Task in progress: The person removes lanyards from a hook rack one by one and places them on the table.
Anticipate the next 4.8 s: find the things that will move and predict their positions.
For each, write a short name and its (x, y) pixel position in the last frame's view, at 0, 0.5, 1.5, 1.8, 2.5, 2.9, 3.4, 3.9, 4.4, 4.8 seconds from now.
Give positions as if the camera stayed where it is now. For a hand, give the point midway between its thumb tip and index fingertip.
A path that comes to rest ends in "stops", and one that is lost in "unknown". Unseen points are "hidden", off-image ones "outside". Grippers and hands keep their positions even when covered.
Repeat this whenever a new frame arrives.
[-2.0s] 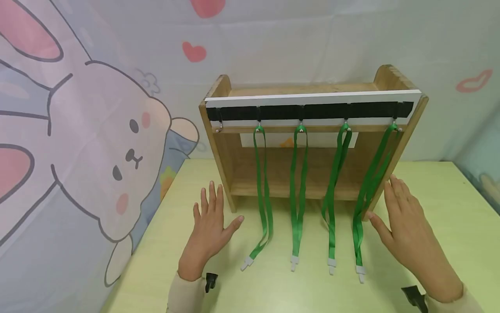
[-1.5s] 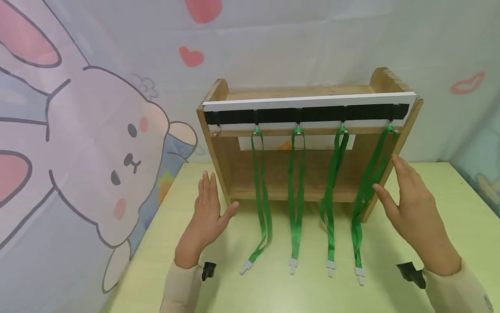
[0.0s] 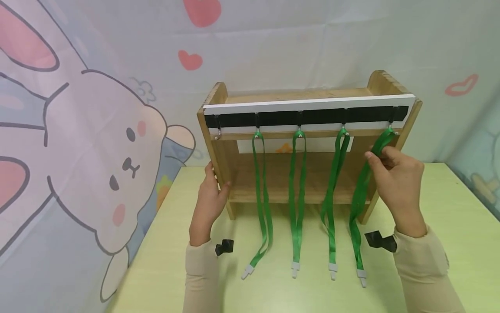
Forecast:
green lanyard: (360, 198) (365, 199) (363, 217) (360, 219) (352, 227) (352, 233) (351, 240) (352, 242) (357, 245) (352, 244)
right hand: (360, 154) (368, 153) (367, 179) (362, 190) (352, 208) (350, 214) (346, 226) (349, 233) (354, 232) (346, 229)

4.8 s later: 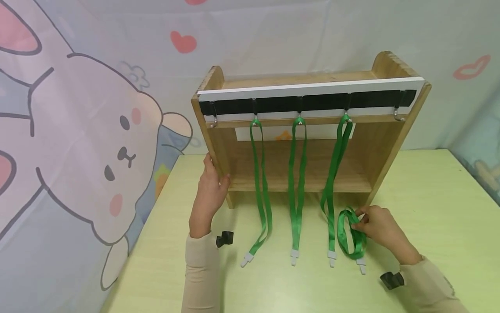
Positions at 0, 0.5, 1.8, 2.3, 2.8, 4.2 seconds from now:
green lanyard: (352, 234) (351, 234) (346, 248) stops
green lanyard: (329, 188) (329, 188) (329, 188) (329, 188) (329, 188) (328, 202)
right hand: (346, 218) (348, 215) (353, 165) (344, 153) (334, 154) (329, 165)

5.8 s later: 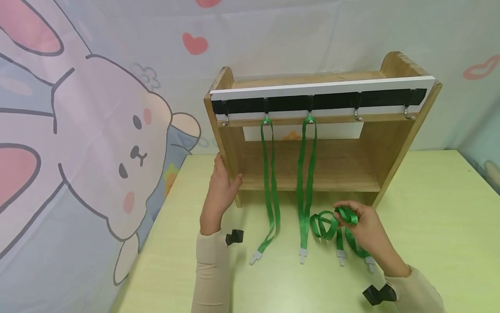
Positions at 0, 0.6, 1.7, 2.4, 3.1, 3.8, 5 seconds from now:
green lanyard: (332, 224) (331, 228) (328, 228) (319, 234) stops
right hand: (326, 209) (331, 216) (330, 223) (338, 207) (328, 175) (309, 152) (305, 148)

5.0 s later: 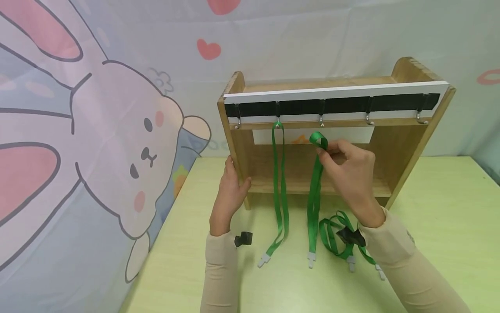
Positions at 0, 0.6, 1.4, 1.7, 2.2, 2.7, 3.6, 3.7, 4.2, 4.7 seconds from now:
green lanyard: (314, 195) (312, 206) (311, 212) (311, 217) (312, 223) (313, 225) (307, 223) (306, 223) (300, 223) (300, 223)
right hand: (315, 151) (308, 171) (305, 190) (307, 197) (314, 207) (316, 213) (312, 219) (313, 219) (316, 204) (307, 177)

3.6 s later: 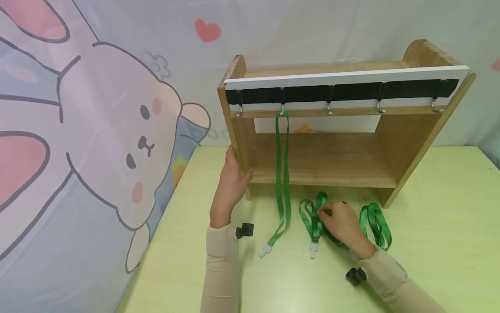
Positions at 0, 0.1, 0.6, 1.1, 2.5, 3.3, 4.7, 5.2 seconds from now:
green lanyard: (283, 182) (283, 182) (283, 182) (283, 182) (282, 183) (281, 181) (270, 199) (272, 210)
right hand: (314, 210) (315, 210) (319, 195) (311, 169) (277, 145) (273, 139) (265, 179) (268, 188)

